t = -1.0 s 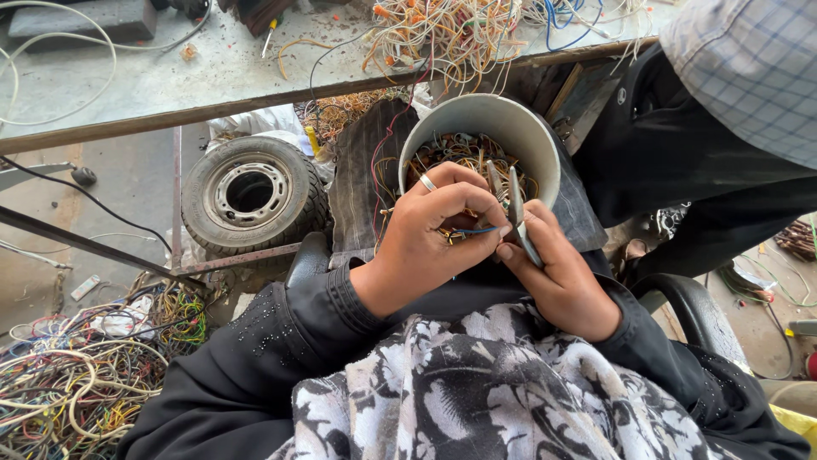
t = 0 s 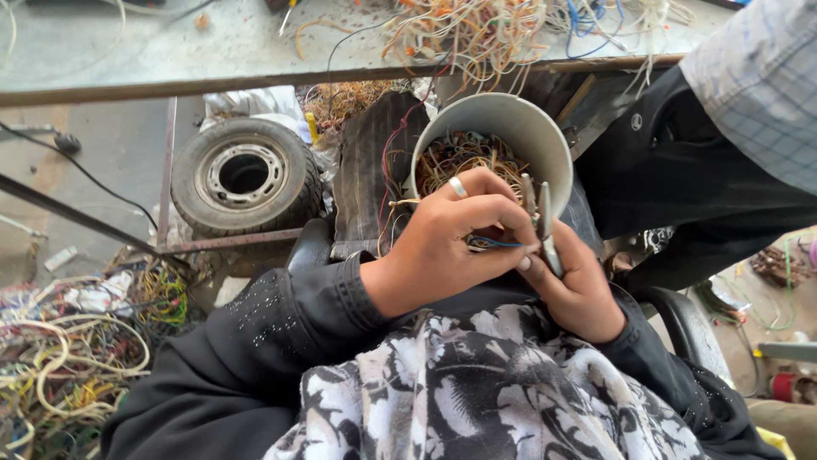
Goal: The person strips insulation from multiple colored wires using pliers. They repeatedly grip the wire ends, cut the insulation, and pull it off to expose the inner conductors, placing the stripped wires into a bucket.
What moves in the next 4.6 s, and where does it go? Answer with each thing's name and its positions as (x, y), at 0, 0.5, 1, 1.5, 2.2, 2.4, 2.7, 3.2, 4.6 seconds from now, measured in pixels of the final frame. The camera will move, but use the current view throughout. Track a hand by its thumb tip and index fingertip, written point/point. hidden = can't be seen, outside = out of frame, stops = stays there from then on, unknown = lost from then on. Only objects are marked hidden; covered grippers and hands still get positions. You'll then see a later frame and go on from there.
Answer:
metal needle-nose pliers: (544, 230) (564, 225) (567, 223) (540, 207) (536, 201) (567, 222) (562, 220) (568, 231) (579, 222)
small bunch of blue and colored wires: (495, 243) (500, 243) (499, 240) (492, 221) (459, 206) (467, 212) (512, 224) (526, 223) (493, 187)
left hand: (527, 252)/(528, 234) (525, 259)/(531, 242) (522, 256)/(528, 238) (518, 232)/(526, 215) (491, 181)/(511, 151) (493, 178)/(517, 162) (507, 196)/(524, 182) (521, 217)/(538, 188) (491, 168)/(499, 143)
right hand: (520, 260)/(517, 220) (523, 253)/(527, 227) (530, 251)/(522, 243) (523, 241)/(512, 232) (535, 229)/(526, 216) (528, 238)/(539, 221) (535, 231)/(525, 215) (530, 232)/(533, 219) (545, 211)/(541, 206)

